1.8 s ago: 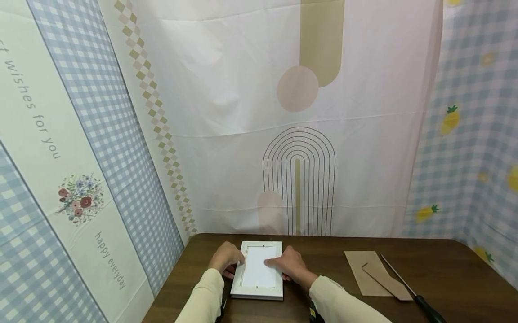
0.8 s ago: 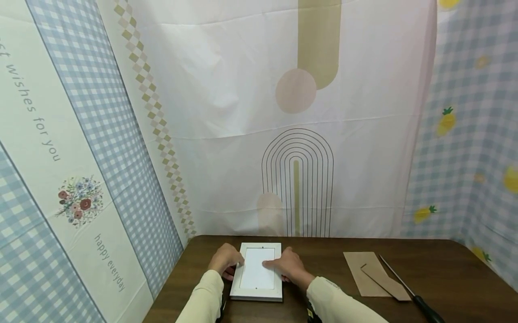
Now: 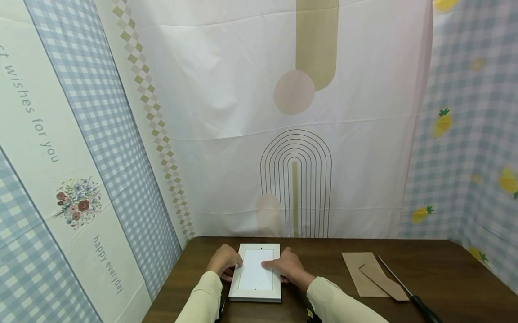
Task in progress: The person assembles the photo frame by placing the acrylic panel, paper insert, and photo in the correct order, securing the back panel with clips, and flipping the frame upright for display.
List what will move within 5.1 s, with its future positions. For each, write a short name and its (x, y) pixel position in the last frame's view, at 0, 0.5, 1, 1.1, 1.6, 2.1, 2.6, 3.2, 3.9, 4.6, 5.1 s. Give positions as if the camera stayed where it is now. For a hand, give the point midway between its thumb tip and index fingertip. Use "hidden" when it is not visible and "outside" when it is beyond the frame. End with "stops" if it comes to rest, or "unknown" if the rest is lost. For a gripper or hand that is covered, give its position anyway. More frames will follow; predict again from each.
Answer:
right hand: (276, 257) (277, 260) (282, 259) (283, 258) (292, 257) (301, 255) (308, 259) (320, 256) (333, 259) (347, 265) (356, 264)

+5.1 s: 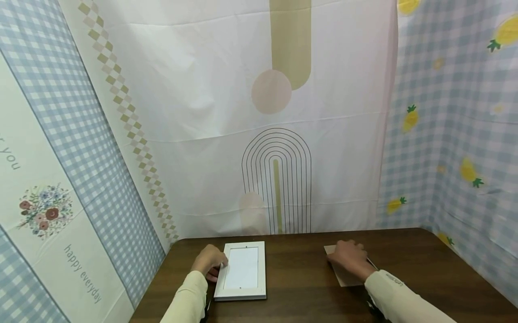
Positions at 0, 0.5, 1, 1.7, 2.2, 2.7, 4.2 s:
brown back panel with stand: (348, 266) (348, 266) (348, 266) (348, 266) (347, 266) (336, 260) (287, 264)
right hand: (337, 256) (336, 257) (337, 256) (337, 255) (335, 256) (325, 250) (280, 253)

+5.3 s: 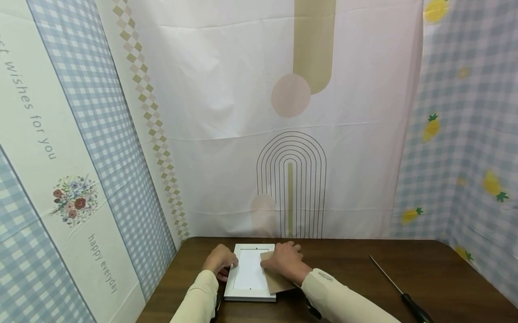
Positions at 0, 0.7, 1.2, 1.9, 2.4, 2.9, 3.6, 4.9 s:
brown back panel with stand: (280, 272) (274, 270) (270, 270) (267, 269) (268, 269) (262, 269) (255, 270) (253, 271)
right hand: (273, 259) (268, 259) (269, 259) (268, 255) (269, 252) (266, 253) (259, 253) (268, 264)

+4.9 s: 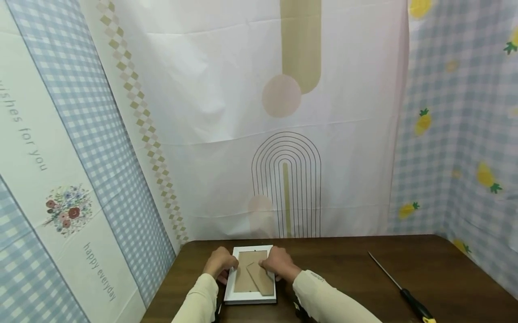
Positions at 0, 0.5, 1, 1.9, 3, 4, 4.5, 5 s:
white photo frame: (252, 274) (259, 270) (279, 266) (305, 268) stops
brown back panel with stand: (253, 272) (259, 268) (280, 264) (305, 265) stops
black and yellow screwdriver: (401, 289) (401, 289) (401, 289) (401, 289) hidden hidden hidden (378, 265)
left hand: (235, 265) (240, 262) (260, 258) (286, 260) stops
right hand: (267, 264) (273, 260) (292, 256) (318, 260) (348, 251) (375, 256) (365, 250) (328, 253)

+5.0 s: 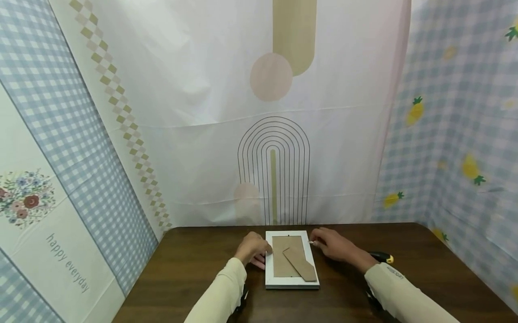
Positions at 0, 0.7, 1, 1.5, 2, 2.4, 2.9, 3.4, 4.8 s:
black and yellow screwdriver: (363, 256) (355, 251) (355, 250) (353, 244) (346, 234) (338, 226) (327, 222) (340, 227) (328, 222)
right hand: (314, 243) (307, 249) (307, 249) (308, 249) (313, 248) (309, 249) (306, 249) (309, 249) (304, 247)

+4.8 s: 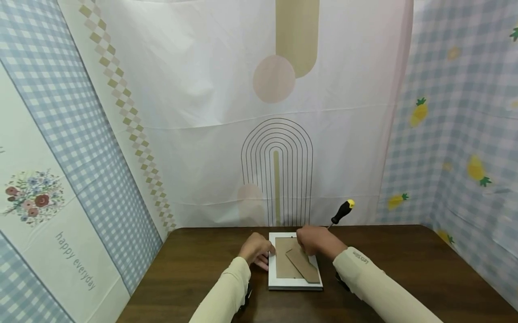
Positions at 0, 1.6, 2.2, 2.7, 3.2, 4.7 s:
right hand: (308, 248) (302, 247) (306, 246) (309, 241) (308, 238) (303, 234)

